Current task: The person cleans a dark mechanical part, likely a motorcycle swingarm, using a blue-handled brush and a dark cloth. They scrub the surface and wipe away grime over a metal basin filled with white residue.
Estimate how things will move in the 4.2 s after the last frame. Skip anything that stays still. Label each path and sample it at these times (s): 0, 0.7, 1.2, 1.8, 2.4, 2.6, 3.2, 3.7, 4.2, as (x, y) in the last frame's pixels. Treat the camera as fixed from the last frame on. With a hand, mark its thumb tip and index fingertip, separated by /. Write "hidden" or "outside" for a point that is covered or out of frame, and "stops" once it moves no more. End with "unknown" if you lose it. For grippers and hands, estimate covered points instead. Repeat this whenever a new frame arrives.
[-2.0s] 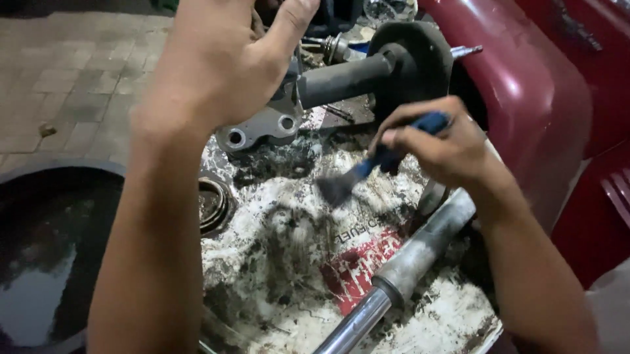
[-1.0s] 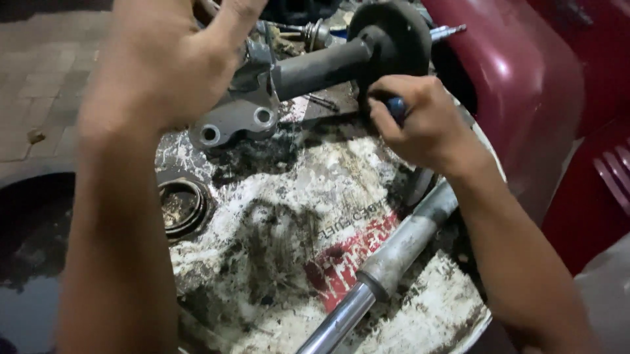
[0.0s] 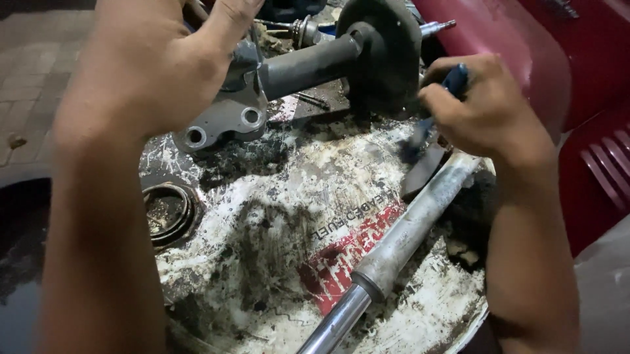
dark metal suspension strut: (285, 73) (280, 73) (279, 76) (274, 75) (278, 76) (279, 73) (270, 74) (257, 69) (259, 68)
blue-handled brush: (435, 110) (442, 113) (386, 131) (314, 166) (392, 120) (399, 137) stops
dark greasy cloth: (477, 192) (477, 192) (477, 192) (477, 192) (477, 192) (477, 192) (472, 222) (351, 170) (250, 216)
left hand: outside/(221, 28) outside/(227, 38) (261, 6)/(251, 24) (261, 5)/(253, 20) (268, 18)/(257, 20) (273, 21)/(261, 26) (259, 8)/(248, 25) (254, 3)/(249, 16) (248, 2)/(238, 19)
right hand: (426, 96)/(426, 121) (425, 97)/(418, 118) (377, 125)/(365, 130) (321, 162)/(305, 159) (446, 100)/(473, 70) (490, 194)/(506, 169) (492, 239)/(502, 181) (372, 172)/(370, 183) (277, 246)/(289, 253)

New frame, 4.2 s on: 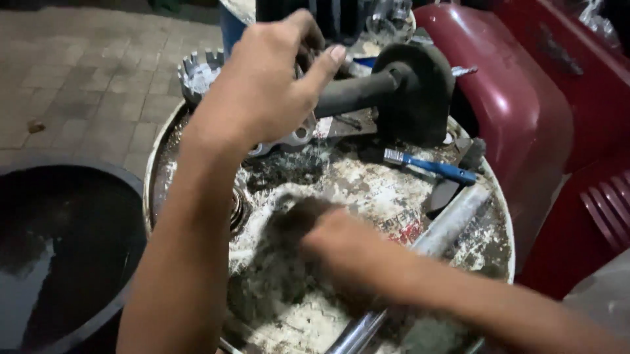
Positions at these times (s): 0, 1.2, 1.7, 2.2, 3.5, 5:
dark metal suspension strut: (337, 97) (340, 97) (340, 96) (389, 133) (385, 158) (379, 171)
dark greasy cloth: (303, 218) (308, 286) (475, 84) (506, 83) (483, 102) (392, 212)
left hand: (342, 49)/(325, 57) (305, 51)/(289, 37) (309, 56)/(289, 62) (384, 109)/(365, 130) (366, 183)/(339, 189) (357, 203)/(336, 194)
right hand: (312, 249)/(321, 256) (322, 298)/(294, 296) (438, 104)/(449, 63) (456, 100)/(467, 63) (436, 120)/(437, 88) (368, 235)/(359, 216)

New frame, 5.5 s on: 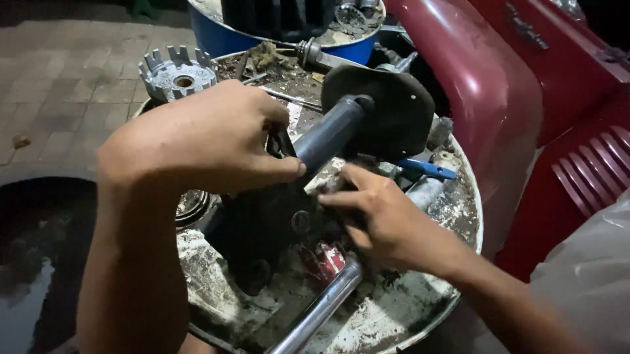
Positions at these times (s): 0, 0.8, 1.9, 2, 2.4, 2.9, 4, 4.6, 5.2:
dark metal suspension strut: (313, 148) (306, 167) (301, 159) (303, 161) (305, 161) (301, 156) (306, 157) (310, 145) (302, 165)
dark greasy cloth: (340, 192) hidden (358, 99) (353, 109) (360, 105) (370, 98) (375, 136) (315, 171) (287, 243)
left hand: (306, 170)/(267, 164) (285, 187)/(265, 167) (282, 184)/(266, 172) (287, 185)/(259, 171) (290, 187)/(263, 169) (287, 187)/(256, 167) (290, 186)/(263, 163) (288, 179)/(269, 165) (296, 159)/(283, 136)
right hand: (342, 220)/(319, 200) (320, 129)/(313, 121) (365, 129)/(360, 127) (357, 142)/(355, 139) (364, 134)/(359, 116) (377, 126)/(361, 109) (369, 151)/(355, 126) (311, 186)/(297, 156) (323, 254)/(289, 228)

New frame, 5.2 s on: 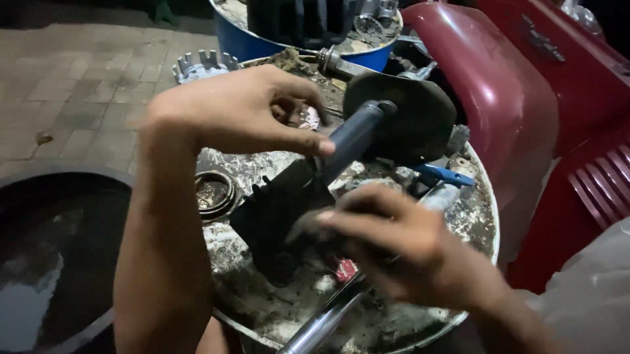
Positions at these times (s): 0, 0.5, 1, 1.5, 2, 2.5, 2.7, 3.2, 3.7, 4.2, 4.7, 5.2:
dark greasy cloth: (320, 231) (357, 208) (357, 204) (366, 190) (333, 255) (307, 269) (266, 264) (290, 280) (317, 256) (272, 270) (282, 278) (349, 221)
left hand: (331, 153)/(316, 132) (324, 165)/(308, 160) (323, 167)/(301, 164) (323, 167)/(306, 163) (325, 169)/(302, 163) (324, 168)/(306, 163) (322, 166)/(304, 162) (322, 168)/(305, 162) (323, 166)/(302, 160) (323, 166)/(297, 158) (320, 166)/(306, 162) (318, 139)/(312, 153)
right hand: (352, 244)/(324, 217) (381, 234)/(346, 210) (389, 232)/(355, 206) (381, 214)/(354, 194) (361, 269)/(318, 270) (322, 295)/(294, 269) (302, 297)/(271, 256) (325, 308)/(290, 281) (342, 291)/(294, 258) (314, 301)/(275, 268) (308, 303)/(282, 280) (382, 241)/(345, 221)

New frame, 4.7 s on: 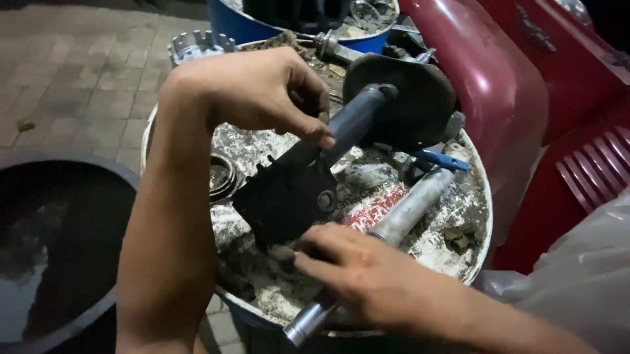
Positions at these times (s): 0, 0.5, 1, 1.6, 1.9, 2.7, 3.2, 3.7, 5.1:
dark metal suspension strut: (341, 134) (340, 133) (345, 121) (342, 127) stops
dark greasy cloth: (291, 254) (354, 202) (261, 191) (287, 227) (291, 207) (331, 192) (332, 188) (298, 222) (284, 228)
left hand: (330, 145)/(316, 142) (329, 117)/(321, 132) (322, 118)/(332, 117) (325, 120)/(328, 122) stops
right hand: (317, 278)/(292, 256) (386, 221)/(351, 202) (295, 230)/(276, 194) (309, 239)/(285, 215) (315, 234)/(294, 208) (349, 220)/(315, 198) (352, 210)/(325, 185) (334, 233)/(300, 216) (320, 248)/(287, 227)

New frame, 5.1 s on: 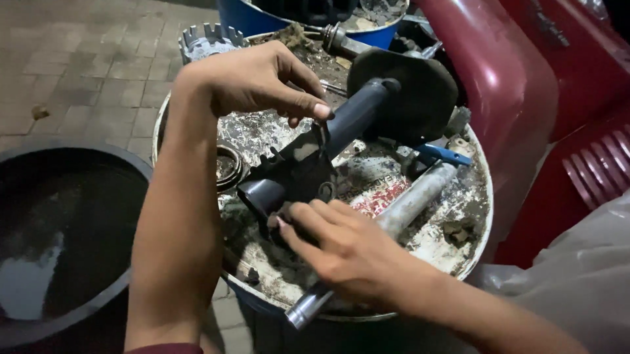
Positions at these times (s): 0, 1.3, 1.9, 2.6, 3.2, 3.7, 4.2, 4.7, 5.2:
dark metal suspension strut: (341, 128) (341, 131) (340, 128) (337, 131) (334, 134) (332, 136) stops
dark greasy cloth: (283, 221) (302, 191) (319, 169) (313, 190) (402, 170) (447, 126) (485, 167) (395, 76) (308, 91)
left hand: (323, 121)/(326, 119) (324, 121)/(325, 123) (322, 111)/(323, 121) (326, 120)/(326, 120) (323, 118)/(323, 123) (322, 118)/(319, 126) (321, 118)/(316, 128) (294, 11)/(283, 35) outside
right hand: (317, 241)/(287, 220) (335, 205)/(307, 186) (339, 190)/(321, 174) (303, 207)/(302, 178) (403, 185)/(400, 154) (447, 118)/(445, 90) (468, 172)/(468, 155) (376, 79)/(373, 63) (310, 72)/(305, 66)

